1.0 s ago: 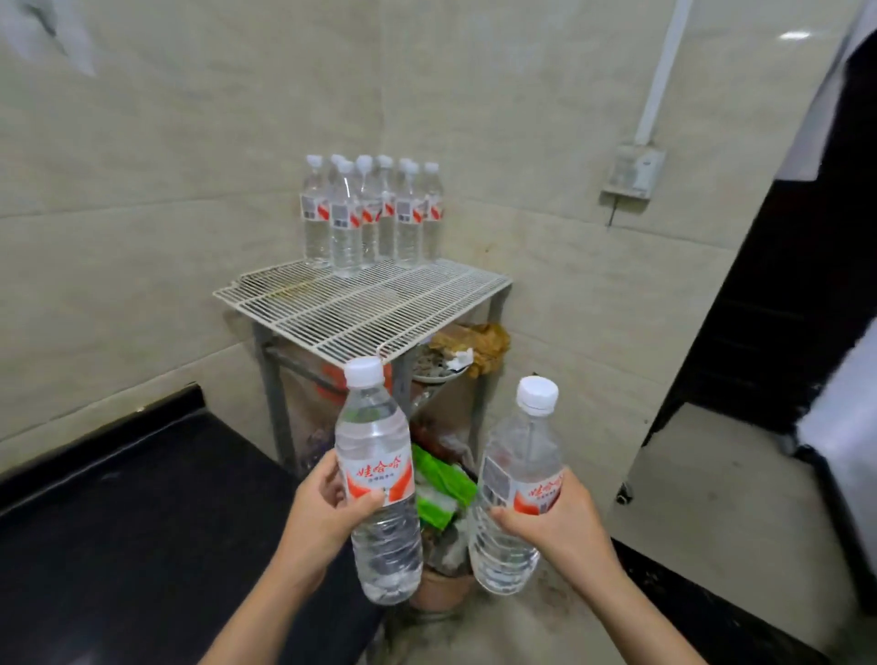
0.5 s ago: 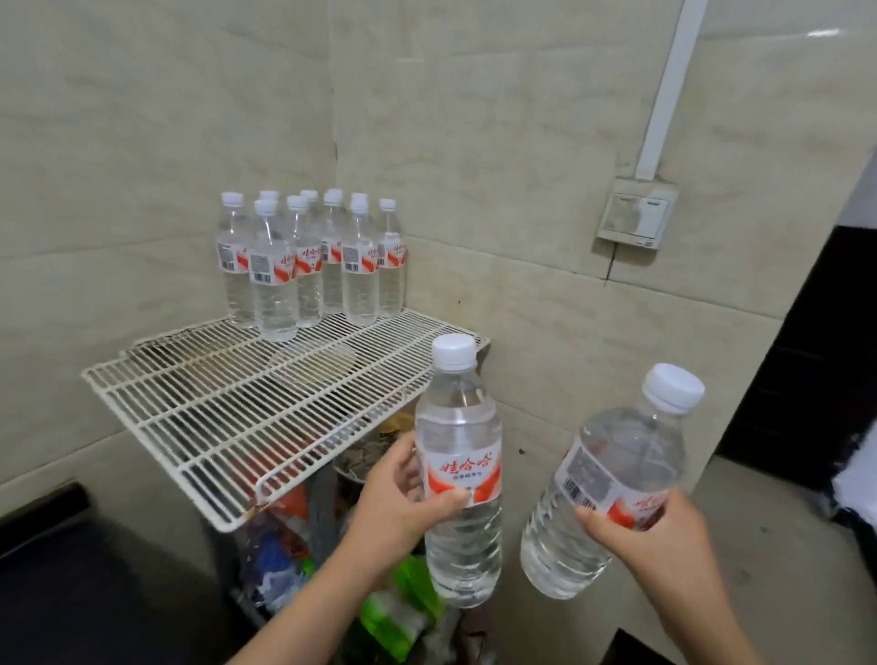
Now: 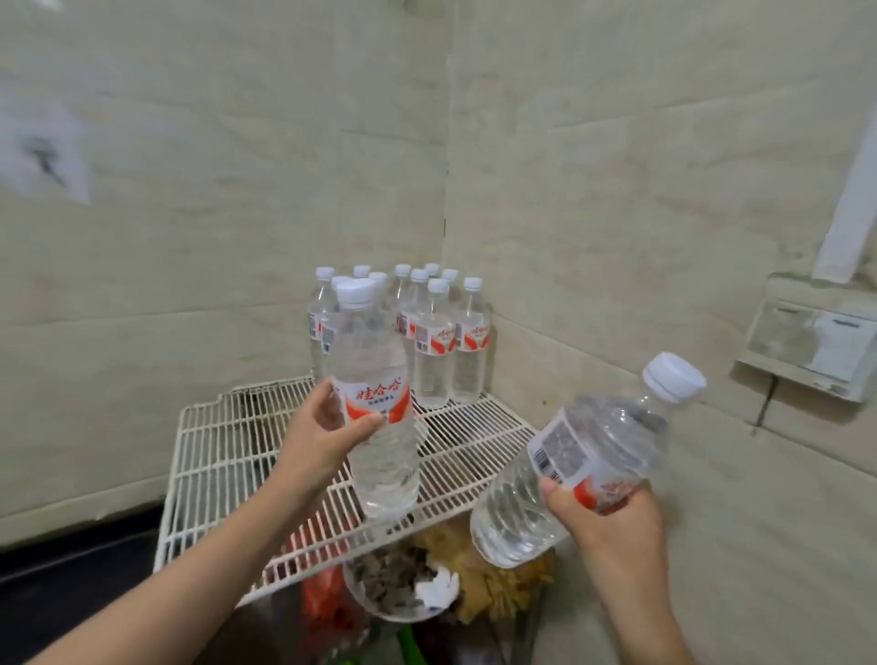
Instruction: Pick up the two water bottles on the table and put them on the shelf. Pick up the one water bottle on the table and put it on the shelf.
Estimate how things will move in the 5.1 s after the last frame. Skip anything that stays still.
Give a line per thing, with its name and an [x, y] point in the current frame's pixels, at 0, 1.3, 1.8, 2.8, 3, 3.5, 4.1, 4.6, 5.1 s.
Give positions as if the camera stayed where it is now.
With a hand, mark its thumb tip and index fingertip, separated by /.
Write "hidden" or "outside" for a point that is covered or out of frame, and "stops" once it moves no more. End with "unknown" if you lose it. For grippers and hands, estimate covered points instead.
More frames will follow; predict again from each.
clear water bottle with red and white label: [373, 403] [355, 359] stops
clear water bottle with red and white label: [581, 463] [398, 355] stops
left hand: [384, 424]/[375, 389] [365, 374]/[339, 349] [293, 413]/[260, 389] outside unknown
right hand: [533, 491]/[567, 453] [373, 369]/[410, 333] [354, 371]/[381, 335] outside outside unknown

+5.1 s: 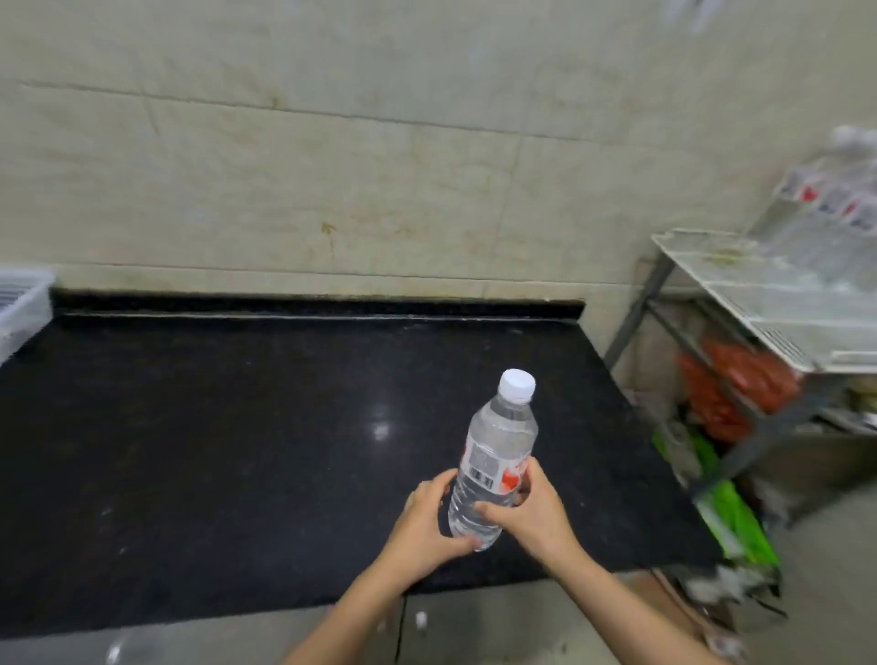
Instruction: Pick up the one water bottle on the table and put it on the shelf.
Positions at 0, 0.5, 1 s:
clear water bottle with red and white label: [492, 462] outside outside
left hand: [489, 542]/[473, 470] outside outside
right hand: [472, 516]/[492, 472] outside outside

